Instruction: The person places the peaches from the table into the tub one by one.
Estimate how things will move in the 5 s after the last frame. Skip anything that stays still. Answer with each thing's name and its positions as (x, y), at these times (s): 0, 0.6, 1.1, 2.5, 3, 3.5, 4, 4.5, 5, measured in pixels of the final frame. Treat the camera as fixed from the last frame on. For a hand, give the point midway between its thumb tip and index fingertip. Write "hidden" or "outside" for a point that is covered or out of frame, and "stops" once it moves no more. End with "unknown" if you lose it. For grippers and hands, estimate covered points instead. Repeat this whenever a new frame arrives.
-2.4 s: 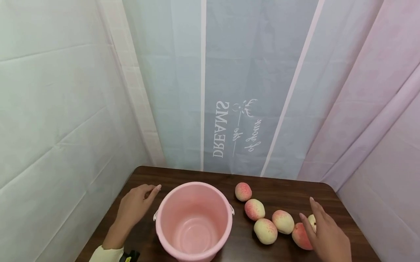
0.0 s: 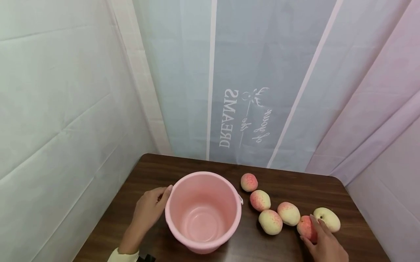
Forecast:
red and yellow peach: (307, 228) (307, 228) (309, 223) (310, 201) (298, 196) (282, 191) (267, 192) (250, 194) (239, 198)
pink plastic tub: (203, 211) (207, 212) (208, 212) (211, 212) (211, 212) (214, 213) stops
left hand: (174, 193) (178, 194) (179, 194) (180, 196) (181, 196) (182, 200) stops
right hand: (312, 229) (312, 230) (314, 225) (320, 202) (308, 197) (291, 192) (275, 193) (257, 196) (247, 201)

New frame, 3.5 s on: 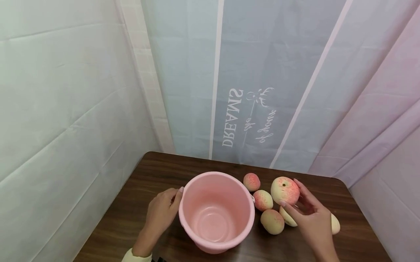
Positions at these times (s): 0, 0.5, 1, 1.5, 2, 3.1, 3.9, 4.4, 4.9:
red and yellow peach: (285, 191) (270, 191) (253, 193) (242, 197) (238, 199) (204, 221) stops
right hand: (293, 193) (278, 193) (260, 196) (250, 200) (245, 202) (243, 201) (263, 190) (280, 190) (292, 196)

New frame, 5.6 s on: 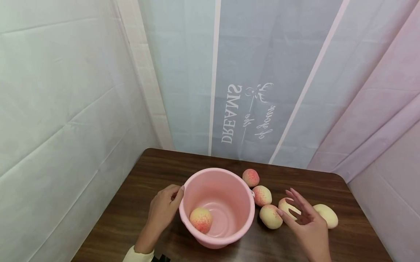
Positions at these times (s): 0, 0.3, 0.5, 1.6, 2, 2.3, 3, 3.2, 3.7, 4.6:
right hand: (290, 201) (290, 200) (288, 201) (281, 209) (280, 210) (279, 212) (277, 214) (276, 214) (274, 215) (278, 211)

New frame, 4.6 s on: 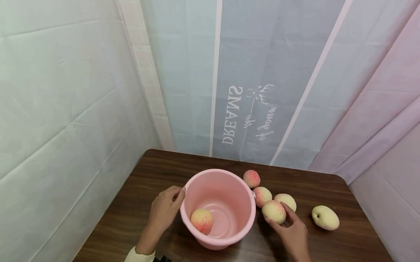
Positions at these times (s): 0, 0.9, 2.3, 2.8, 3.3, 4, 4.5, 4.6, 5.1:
pale yellow peach with pink blush: (274, 213) (275, 203) (262, 193) (254, 194) (246, 193) (238, 196) (229, 222) stops
right hand: (279, 212) (280, 201) (268, 192) (258, 194) (251, 195) (242, 198) (244, 193) (245, 193) (254, 188)

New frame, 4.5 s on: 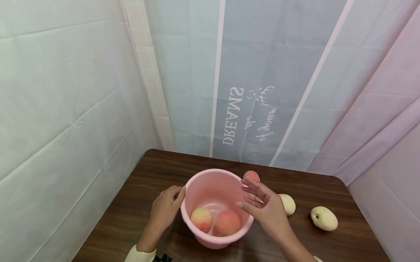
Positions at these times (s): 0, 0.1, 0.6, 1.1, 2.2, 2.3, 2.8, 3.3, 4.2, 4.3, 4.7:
right hand: (244, 193) (245, 192) (254, 187) (262, 185) (276, 189) (278, 189) (286, 190) (292, 192) (296, 194) stops

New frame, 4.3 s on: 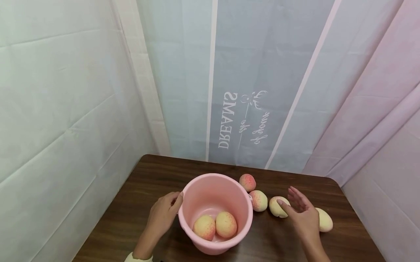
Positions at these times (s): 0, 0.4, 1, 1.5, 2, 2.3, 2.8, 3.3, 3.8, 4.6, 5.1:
right hand: (290, 193) (290, 197) (290, 199) (289, 204) (287, 205) (286, 205) (285, 205) (286, 206) (288, 205) (291, 200) (290, 197)

